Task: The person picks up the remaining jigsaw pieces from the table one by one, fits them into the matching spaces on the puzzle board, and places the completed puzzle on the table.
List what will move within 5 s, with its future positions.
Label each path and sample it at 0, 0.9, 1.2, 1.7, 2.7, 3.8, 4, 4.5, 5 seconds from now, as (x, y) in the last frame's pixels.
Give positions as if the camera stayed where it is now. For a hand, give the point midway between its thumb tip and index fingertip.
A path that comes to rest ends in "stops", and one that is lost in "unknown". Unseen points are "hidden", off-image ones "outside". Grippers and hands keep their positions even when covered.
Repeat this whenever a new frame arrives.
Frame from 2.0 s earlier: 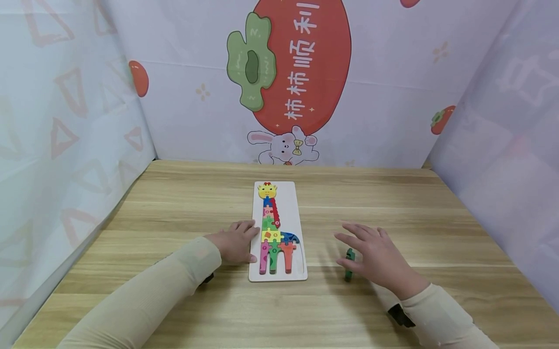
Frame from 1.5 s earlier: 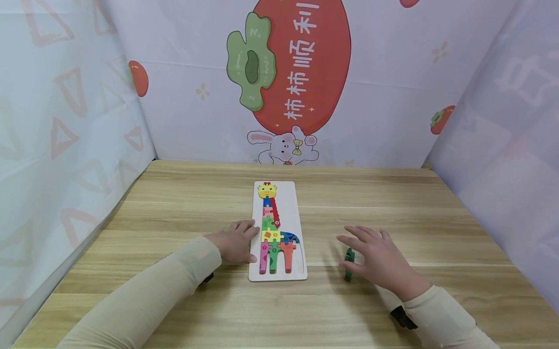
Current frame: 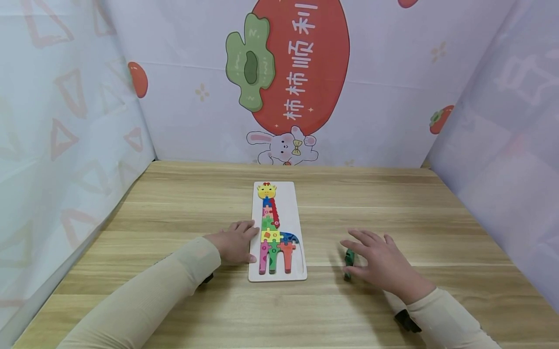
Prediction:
right hand: (344, 258) (346, 262) (346, 263) stops

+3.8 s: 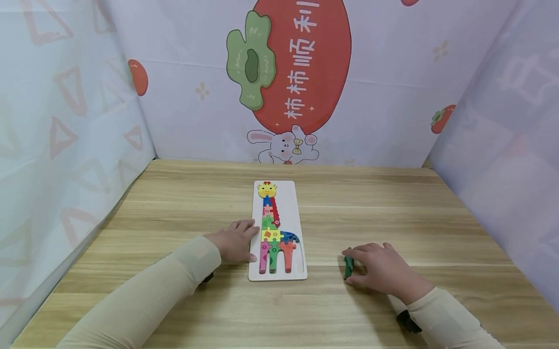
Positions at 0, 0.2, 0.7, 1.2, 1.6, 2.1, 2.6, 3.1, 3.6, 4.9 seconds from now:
dark green giraffe leg puzzle piece: (348, 265) (348, 265) (349, 261) (349, 257) (347, 253) (346, 251) (344, 248) (341, 247) (338, 246) (332, 243)
right hand: (346, 270) (346, 270) (348, 270) (347, 266) (346, 263) (345, 260) (344, 257) (341, 256) (338, 255) (331, 253)

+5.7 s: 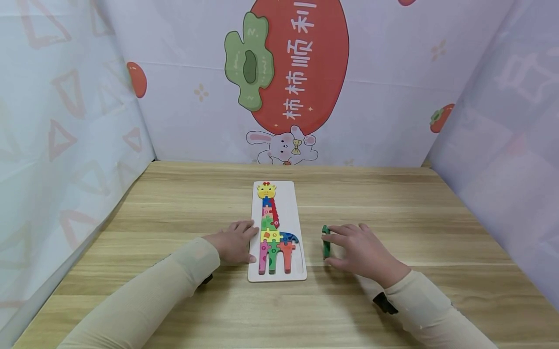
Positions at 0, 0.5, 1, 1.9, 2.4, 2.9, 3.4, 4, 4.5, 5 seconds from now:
dark green giraffe leg puzzle piece: (327, 242) (323, 243) (320, 243) (314, 243) (310, 244) (307, 246) (305, 248) (302, 249) stops
right hand: (325, 253) (322, 253) (319, 254) (313, 254) (309, 255) (306, 256) (303, 258) (300, 260) (298, 261) (296, 262)

